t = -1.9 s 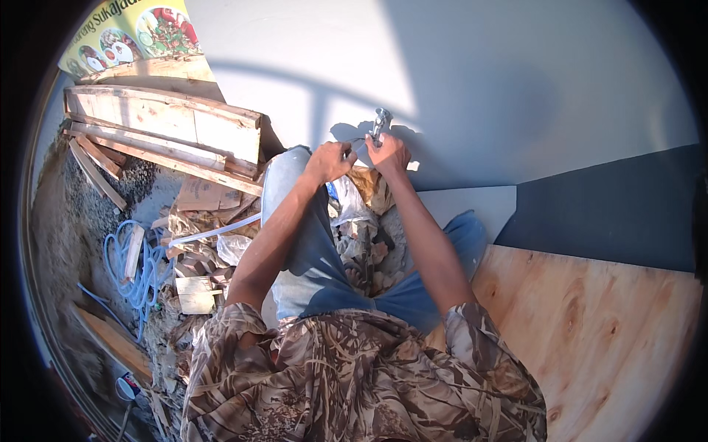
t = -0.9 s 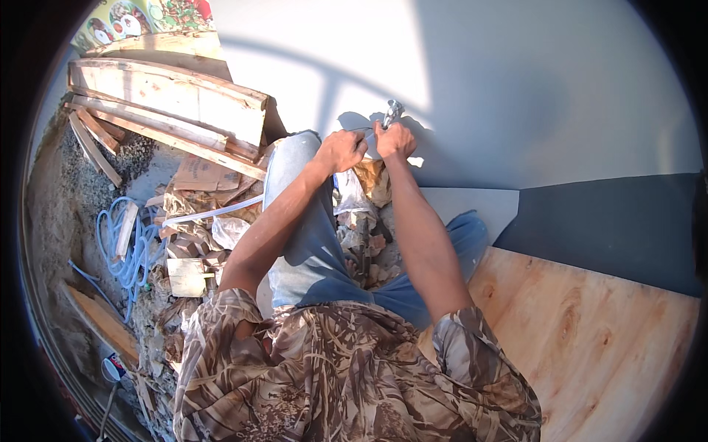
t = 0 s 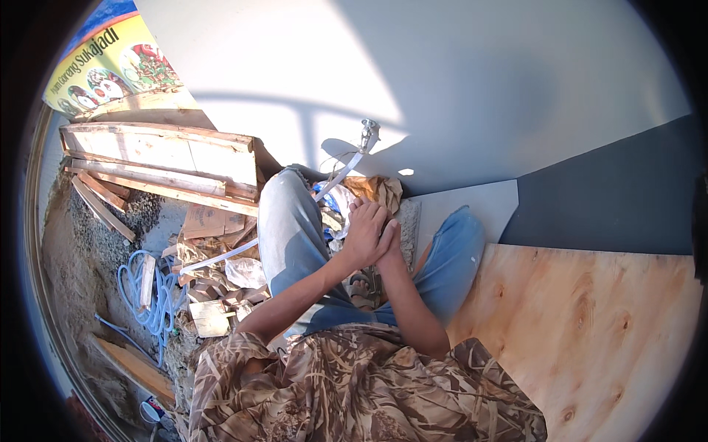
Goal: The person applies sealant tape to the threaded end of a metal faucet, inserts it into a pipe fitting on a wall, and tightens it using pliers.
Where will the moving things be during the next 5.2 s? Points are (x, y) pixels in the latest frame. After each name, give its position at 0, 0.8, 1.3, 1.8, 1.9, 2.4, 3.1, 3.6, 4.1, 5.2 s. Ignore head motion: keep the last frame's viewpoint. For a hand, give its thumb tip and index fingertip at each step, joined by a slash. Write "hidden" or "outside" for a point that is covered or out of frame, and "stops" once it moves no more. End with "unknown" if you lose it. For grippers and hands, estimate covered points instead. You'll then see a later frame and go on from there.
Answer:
loose metal faucet: hidden (385, 246) (370, 242) (376, 242) (373, 240) (371, 241) (378, 242) (382, 241) (379, 242) (364, 192)
thin tie wire: (346, 152) (353, 151) hidden hidden hidden hidden hidden (355, 141) (332, 132) (349, 156)
left hand: (390, 221)/(386, 214) (354, 155)/(348, 142) (361, 154)/(348, 147) (363, 153)/(348, 149) (363, 154)/(348, 147) (368, 154)/(352, 152) (365, 155)/(356, 148) (355, 154)/(353, 140) (344, 145)/(344, 143) (346, 156)/(341, 152)
right hand: (383, 206)/(365, 199) (389, 223)/(372, 219) (377, 220)/(363, 220) (381, 219)/(369, 220) (381, 219)/(369, 220) (372, 224)/(370, 229) (380, 222)/(376, 232) (387, 222)/(381, 231) (387, 223)/(386, 237) (364, 165)/(358, 175)

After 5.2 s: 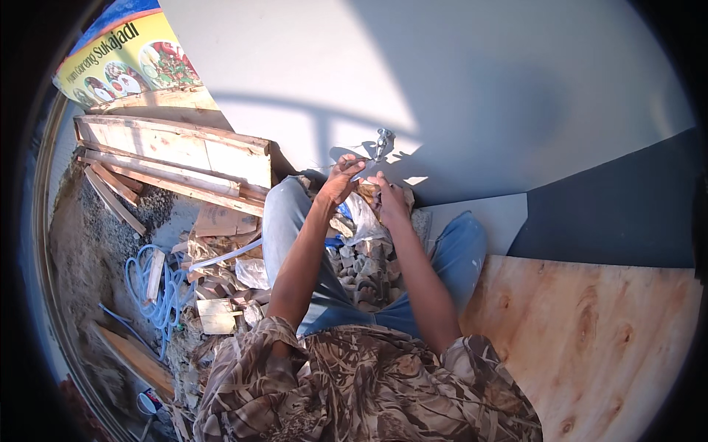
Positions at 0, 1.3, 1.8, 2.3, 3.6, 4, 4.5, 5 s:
loose metal faucet: (377, 199) (376, 181) (390, 189) (382, 183) (358, 212) (385, 205) hidden hidden
thin tie wire: (365, 162) (364, 166) (370, 178) (366, 175) (352, 169) (383, 169) (371, 176) (379, 176)
left hand: (362, 163)/(357, 159) (350, 173)/(356, 168) (366, 205)/(376, 182) (358, 177)/(356, 174) (343, 169)/(346, 163) (374, 168)/(383, 167) (357, 156)/(356, 162) (361, 166)/(369, 164)
right hand: (379, 172)/(372, 182) (365, 172)/(362, 177) (373, 181)/(372, 183) (371, 181)/(373, 182) (366, 186)/(360, 192) (383, 183)/(382, 191) (391, 202)/(394, 203) (385, 203)/(389, 205)

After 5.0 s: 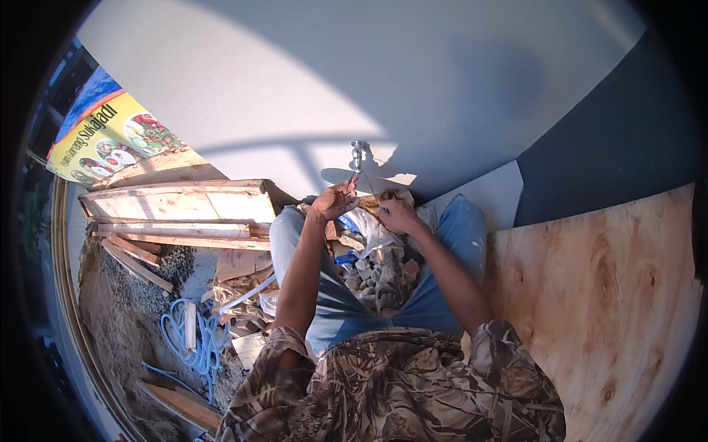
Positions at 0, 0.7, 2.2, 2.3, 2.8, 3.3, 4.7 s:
translucent pale blue hose: (347, 223) (347, 223) (339, 203) (338, 211) (372, 220) stops
thin tie wire: (368, 186) (370, 187) (415, 179) hidden hidden hidden hidden
left hand: (348, 181)/(356, 177) (345, 164)/(343, 164) (342, 221)/(331, 219) (326, 197)/(312, 200) (331, 155)/(331, 147) (355, 148)/(359, 145) (357, 174)/(350, 168)
right hand: (380, 209)/(386, 210) (385, 212)/(388, 211) (431, 199)/(436, 198) (406, 224)/(409, 220) (343, 265)/(344, 263) (338, 266)/(341, 262) (336, 267)/(340, 260)

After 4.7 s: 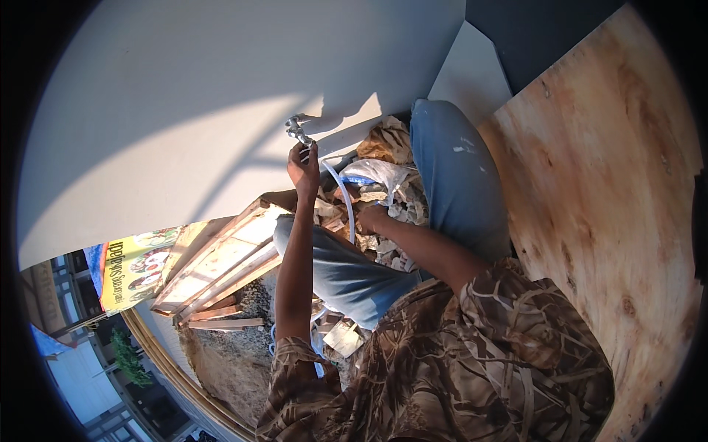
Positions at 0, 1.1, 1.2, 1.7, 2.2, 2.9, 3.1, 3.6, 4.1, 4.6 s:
loose metal faucet: hidden hidden hidden (387, 150) (404, 148) stops
small metal hose connector: (309, 144) (310, 143) (312, 143) (314, 139) (318, 143) (310, 146) (314, 141) (317, 142) (318, 139) (331, 161)
left hand: (316, 145)/(308, 143) (312, 131)/(311, 143) (316, 132)/(313, 137) (312, 144)/(311, 136) (310, 149)/(308, 136) (304, 143)/(313, 130) (302, 146)/(311, 136) (311, 139)/(319, 132) (313, 137)/(321, 132) (324, 155)/(330, 154)
right hand: (365, 231)/(367, 222) (376, 229)/(376, 220) (371, 228)/(375, 217) (367, 162)/(372, 171) (375, 138)/(379, 154) stops

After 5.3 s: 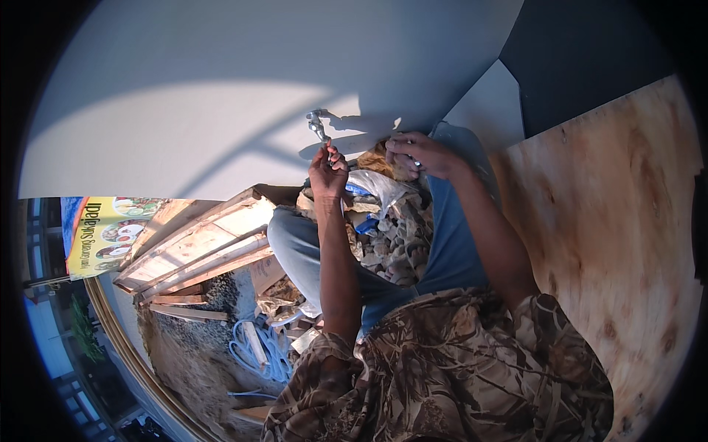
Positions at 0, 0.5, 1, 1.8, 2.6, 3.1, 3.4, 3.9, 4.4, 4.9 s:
loose metal faucet: (416, 162) (420, 159) (422, 158) (442, 151) (440, 148) (437, 148) (435, 147) (431, 148) (434, 150) (438, 149)
small metal hose connector: (329, 146) (327, 143) (330, 146) (332, 140) (342, 151) (324, 153) (325, 153) (321, 151) (319, 150) (340, 136)
left hand: (321, 151)/(327, 142) (315, 141)/(324, 147) (317, 145)/(328, 147) (333, 132)/(334, 134) (334, 152)/(327, 147) (310, 154)/(318, 151) (315, 155)/(320, 148) (314, 150)/(321, 143) (307, 147)/(314, 145) (332, 138)/(341, 137)
right hand: (388, 144)/(392, 161) (394, 143)/(396, 159) (398, 142)/(399, 156) (420, 132)/(418, 148) stops

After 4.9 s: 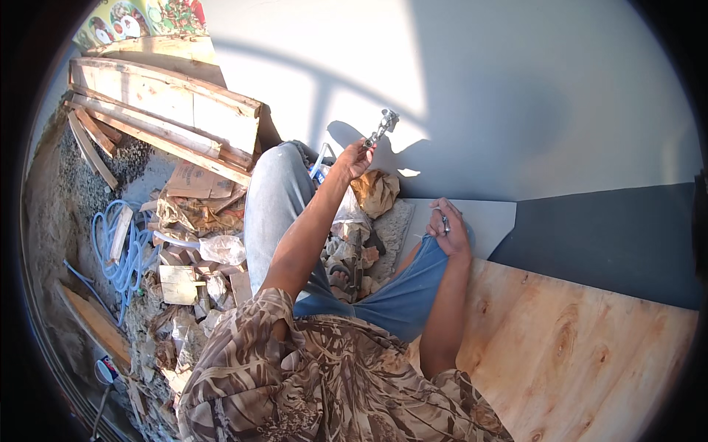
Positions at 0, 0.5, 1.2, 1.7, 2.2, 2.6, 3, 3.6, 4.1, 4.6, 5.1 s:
loose metal faucet: (445, 223) (445, 222) (444, 223) (432, 216) (309, 249) hidden hidden hidden (286, 259) (251, 248) (172, 284)
small metal hose connector: (370, 143) (369, 145) (249, 103) (252, 189) (263, 260) (253, 278) (214, 282) (180, 284) (182, 291) stops
left hand: (363, 137)/(369, 143) (362, 140)/(367, 146) (237, 98)/(252, 89) (219, 181)/(213, 182) (258, 248)/(264, 246) (245, 264)/(251, 265) (186, 278)/(186, 274) (189, 282)/(181, 279) (168, 286)/(161, 289) (246, 258)/(251, 252) (172, 285)/(172, 281)
right hand: (445, 201)/(433, 206) (443, 200)/(432, 206) (443, 200)/(432, 206) (430, 208)/(422, 201) (289, 257)/(291, 258) (247, 289)/(250, 281) (295, 356)/(283, 353) (320, 368)/(292, 350) (287, 264)/(274, 252) (257, 256)/(245, 225) (337, 213)/(335, 197)

